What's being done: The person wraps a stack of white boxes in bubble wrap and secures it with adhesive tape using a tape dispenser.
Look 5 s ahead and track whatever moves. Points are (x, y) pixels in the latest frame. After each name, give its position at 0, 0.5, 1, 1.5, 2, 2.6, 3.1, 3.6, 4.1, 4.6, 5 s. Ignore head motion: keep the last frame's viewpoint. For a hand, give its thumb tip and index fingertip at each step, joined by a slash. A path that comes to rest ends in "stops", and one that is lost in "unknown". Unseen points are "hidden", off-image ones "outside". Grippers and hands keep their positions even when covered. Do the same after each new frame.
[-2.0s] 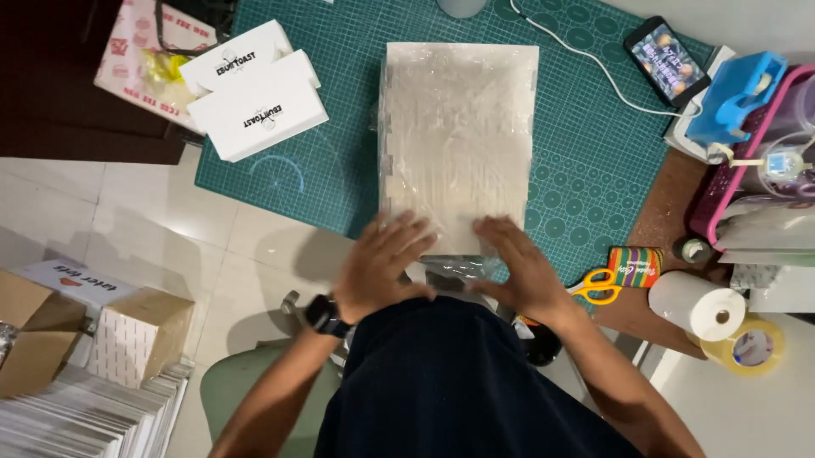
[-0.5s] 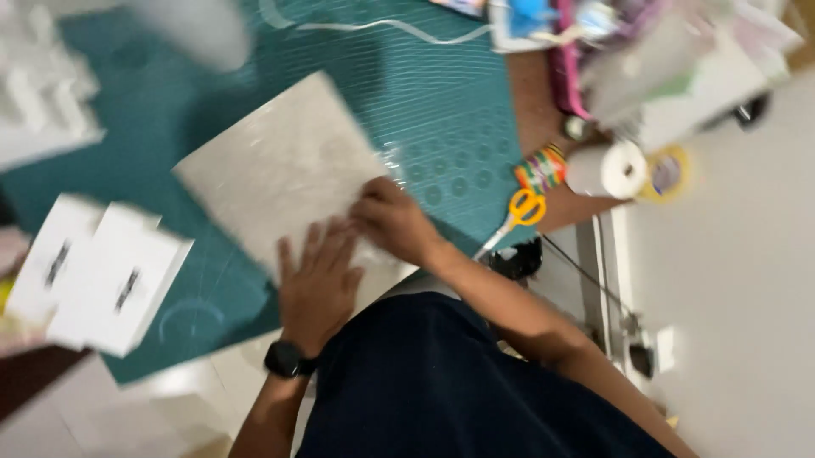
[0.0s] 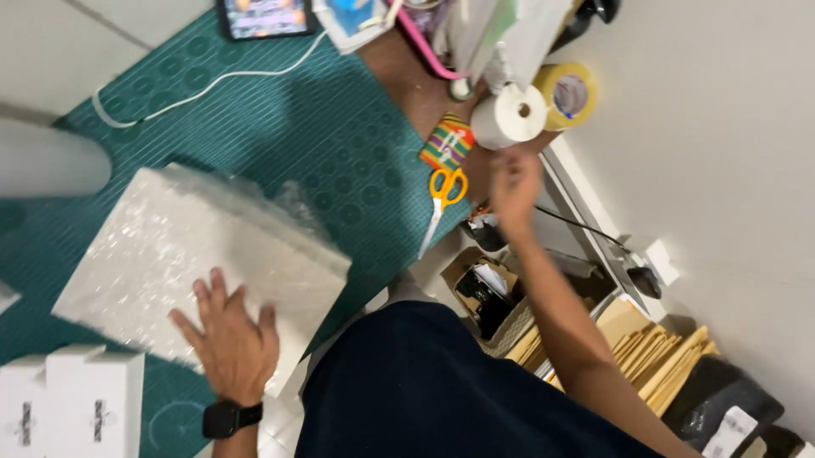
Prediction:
plastic-wrapped stack of white boxes: (204, 274) (207, 275) (203, 285) (201, 287) (184, 280) (183, 277) (187, 290) (177, 309) stops
red tape dispenser: hidden hidden outside outside outside outside outside (349, 294) (312, 420) (311, 380) (272, 315)
left hand: (269, 305)/(242, 288) (272, 302)/(260, 267) (267, 300)/(255, 266) (265, 307)/(240, 271) (281, 279)/(250, 240) (272, 274)/(242, 237) (272, 280)/(245, 244) (306, 413)/(283, 332) (246, 442)/(259, 430) (105, 316)/(128, 308) (71, 157)/(95, 179)
right hand: (502, 159)/(501, 156) (514, 150)/(523, 141) (444, 147)/(446, 130) (449, 215)/(445, 205) (455, 88)/(449, 87) outside outside (384, 310)/(364, 298) (346, 429)/(352, 390) (323, 410)/(313, 374) (286, 351)/(268, 304)

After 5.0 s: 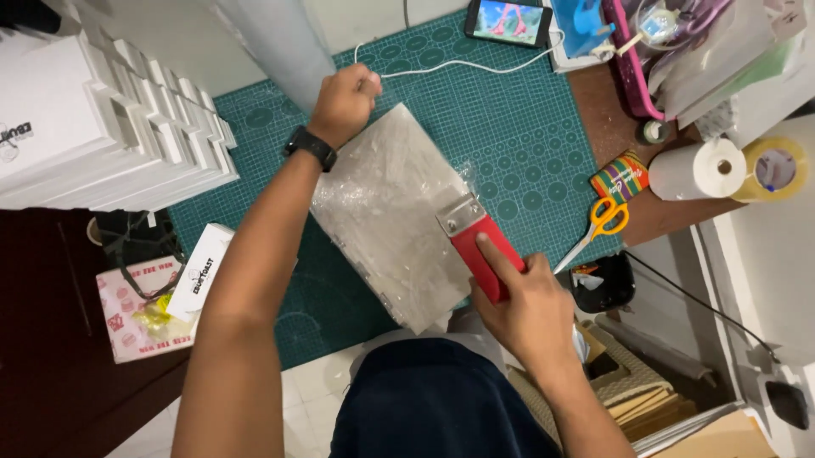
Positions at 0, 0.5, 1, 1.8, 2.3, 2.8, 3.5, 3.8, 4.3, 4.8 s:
plastic-wrapped stack of white boxes: (392, 216) (396, 217) (401, 216) (401, 213) (407, 205) (401, 212) stops
red tape dispenser: (481, 248) (480, 224) (475, 222) (547, 317) (536, 313) (539, 301) (509, 367) (454, 351) (408, 330) (381, 289)
left hand: (374, 74)/(375, 98) (383, 95)/(383, 109) (400, 112)/(398, 114) (427, 129)/(424, 95) (495, 256)/(506, 226) (531, 292)/(534, 267) (475, 323)/(480, 322) (421, 302)/(426, 308) (361, 277)/(383, 284) (297, 158)/(299, 167)
right hand: (476, 286)/(486, 236) (481, 261)/(482, 218) (475, 260)/(476, 220) (554, 355)/(551, 307) (543, 348)/(535, 308) (533, 327)/(533, 290) (510, 396)/(512, 356) (455, 386)/(459, 343) (414, 361)/(411, 323) (381, 328)/(384, 279)

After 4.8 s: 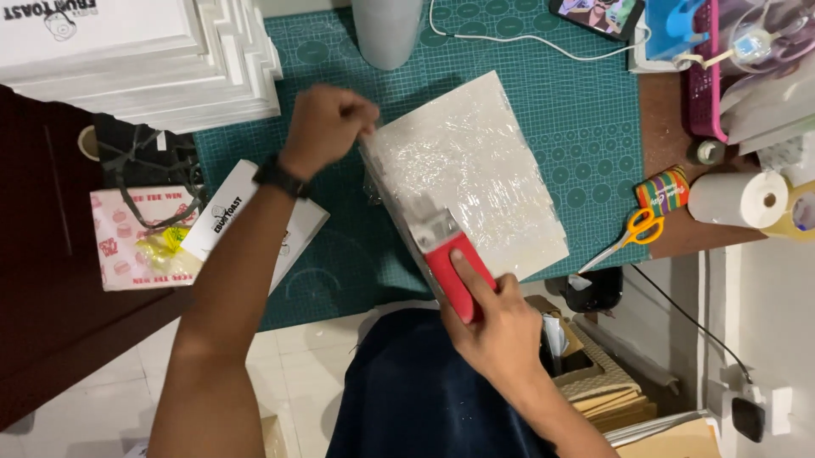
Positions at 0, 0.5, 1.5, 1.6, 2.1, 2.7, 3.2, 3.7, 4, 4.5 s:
red tape dispenser: (453, 265) (442, 235) (439, 233) (449, 247) (498, 337) (499, 346) (510, 327) (528, 367) (501, 330) (498, 282)
left hand: (378, 108)/(376, 118) (384, 111)/(384, 113) (422, 115)/(409, 105) (422, 112)/(409, 109) (421, 115)/(410, 104) (437, 171)/(437, 146) (505, 322)/(503, 296) (502, 319)/(504, 321) (474, 268)/(478, 278) (409, 72)/(406, 97)
right hand: (446, 304)/(460, 255) (431, 274)/(445, 227) (435, 269)/(442, 231) (444, 287)/(451, 242) (493, 371)/(500, 327) (493, 377)/(500, 336) (504, 349)/(512, 329) (516, 399)/(532, 360) (489, 364)/(509, 322) (486, 313)/(508, 269)

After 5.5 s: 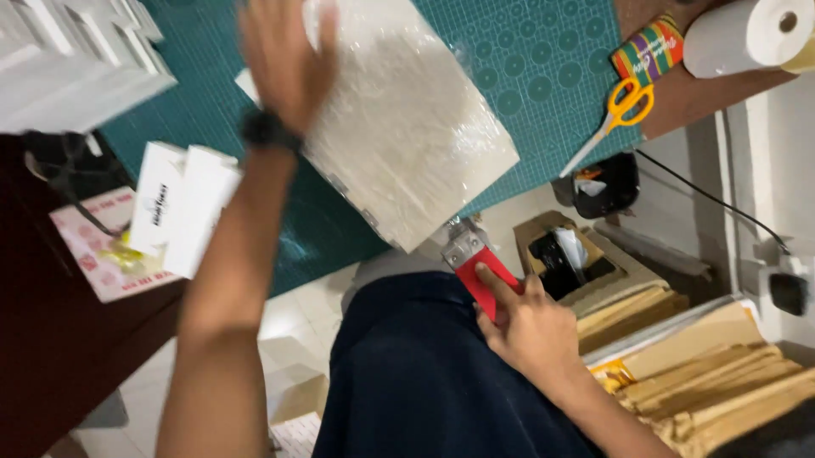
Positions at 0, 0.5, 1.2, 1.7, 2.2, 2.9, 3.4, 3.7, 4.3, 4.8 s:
red tape dispenser: (481, 272) (484, 271) (485, 276) (457, 216) (465, 220) (502, 253) (500, 262) (443, 194) (446, 164) (523, 260)
right hand: (478, 312)/(484, 265) (495, 295)/(499, 281) (473, 314)/(488, 268) (448, 259)/(461, 205) (468, 248)/(474, 197) (511, 270)/(522, 248) (496, 298)/(510, 250) (440, 232)/(452, 179) (448, 186)/(457, 133) (531, 282)/(536, 234)

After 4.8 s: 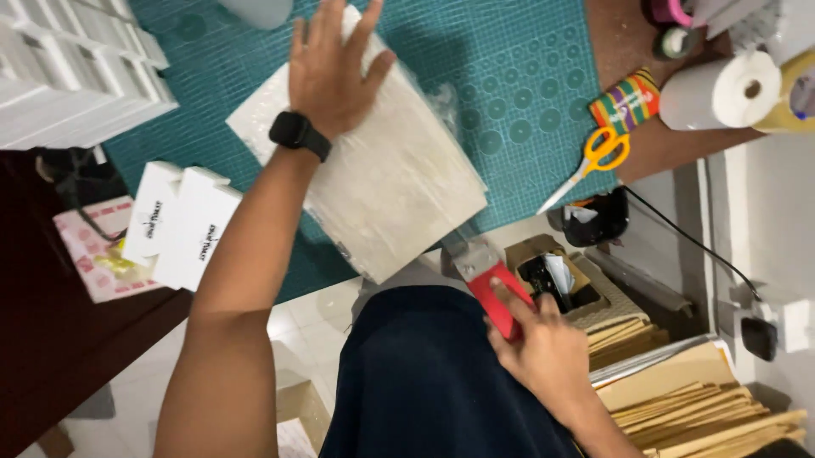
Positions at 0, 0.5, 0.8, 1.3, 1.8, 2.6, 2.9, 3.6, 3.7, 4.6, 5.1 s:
plastic-wrapped stack of white boxes: (359, 150) (351, 144) (351, 144) (351, 144) (351, 144) (357, 149) (378, 157) (387, 173) (386, 177) (400, 180) (431, 211)
red tape dispenser: (494, 288) (494, 268) (531, 292) (561, 286) (579, 217) (528, 145) stops
left hand: (391, 48)/outside (475, 239)/(480, 211) (472, 277)/(485, 252) (437, 288)/(440, 266) (338, 298)/(353, 287) (405, 157)/(388, 114) (294, 107)/(263, 63) (227, 111)/(245, 108) (211, 112)/(221, 106) (234, 244)/(226, 194) (295, 250)/(297, 227)
right hand: (486, 317)/(493, 271) (485, 281)/(494, 263) (515, 300)/(526, 281) (549, 298)/(556, 267) (573, 231)/(576, 201) (468, 158)/(462, 125) (357, 149)/(350, 93) outside/(354, 41) outside/(367, 44) (489, 89)/(442, 86) (514, 126)/(502, 135)

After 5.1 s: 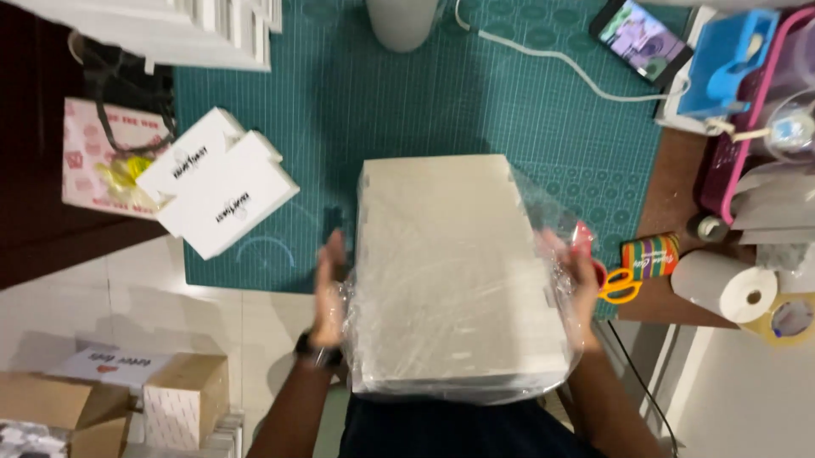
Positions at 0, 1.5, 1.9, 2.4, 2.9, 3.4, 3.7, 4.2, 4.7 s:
plastic-wrapped stack of white boxes: (452, 274) (463, 263) (457, 261) (456, 261) (458, 258) stops
left hand: (330, 267)/(336, 242) (508, 176)/(501, 125) (467, 251)/(471, 243) (448, 257)/(461, 252) (439, 286)/(461, 264) (425, 329)/(445, 298) (418, 336)/(430, 320) (429, 329)/(418, 321) (440, 294)/(445, 271)
right hand: (574, 250)/(559, 251) (510, 199)/(506, 184) (482, 260)/(472, 248) (486, 262)/(490, 250) (468, 292)/(472, 260) (434, 357)/(445, 336) (446, 353)/(447, 346) (444, 355)/(445, 354) (449, 346)/(462, 336)

